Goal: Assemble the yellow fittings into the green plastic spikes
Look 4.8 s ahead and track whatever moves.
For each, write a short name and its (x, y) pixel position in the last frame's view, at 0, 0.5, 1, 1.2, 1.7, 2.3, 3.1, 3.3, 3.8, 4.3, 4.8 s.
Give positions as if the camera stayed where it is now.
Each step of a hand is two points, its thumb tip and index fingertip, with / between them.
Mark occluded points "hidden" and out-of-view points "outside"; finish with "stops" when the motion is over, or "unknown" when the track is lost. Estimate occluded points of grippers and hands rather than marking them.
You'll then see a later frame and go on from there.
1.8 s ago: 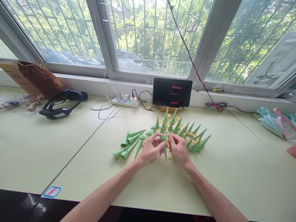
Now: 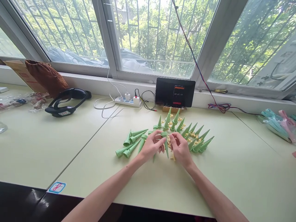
left hand: (168, 138)/(165, 135) (167, 138)/(165, 135) (171, 144)/(169, 140) (170, 144)/(169, 142) (169, 140)/(165, 137) (166, 138)/(163, 135) (168, 142)/(167, 140) (167, 143)/(168, 142) (170, 141)/(166, 141) (169, 139)/(164, 139) (169, 144)/(166, 142)
right hand: (171, 136)/(170, 140) (169, 138)/(168, 143) (172, 135)/(176, 147) (172, 135)/(176, 146) (171, 136)/(170, 139) (169, 138)/(168, 143) (171, 136)/(174, 147) (170, 136)/(174, 147) (171, 135)/(172, 145) (169, 137)/(170, 144) (171, 136)/(177, 147)

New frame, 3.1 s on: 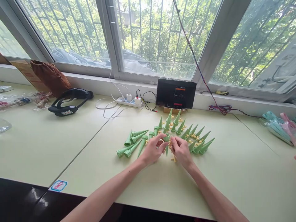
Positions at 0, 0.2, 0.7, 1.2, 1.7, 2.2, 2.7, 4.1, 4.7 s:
left hand: (169, 142)/(167, 141) (168, 144)/(169, 142) (171, 141)/(167, 142) (170, 140)/(165, 139) (170, 145)/(167, 143) (170, 149)/(169, 148) (171, 142)/(167, 142) (169, 145)/(169, 143) (170, 143)/(168, 141)

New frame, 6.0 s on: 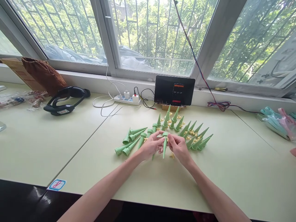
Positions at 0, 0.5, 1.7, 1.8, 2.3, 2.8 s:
green plastic spike: (165, 144) (163, 143) (164, 125) stops
green plastic spike: (153, 156) (153, 156) (153, 156) (153, 156) (161, 148) (160, 149)
yellow valve fitting: hidden hidden (170, 141) (170, 141) (169, 139) (170, 135)
left hand: (167, 138)/(166, 135) (166, 138)/(169, 133) (160, 137)/(161, 132) (160, 137)/(161, 132) (161, 139)/(159, 140) (162, 144)/(163, 142)
right hand: (169, 134)/(172, 146) (169, 135)/(171, 148) (166, 139)/(164, 137) (166, 140)/(164, 138) (167, 137)/(165, 140) (172, 133)/(169, 137)

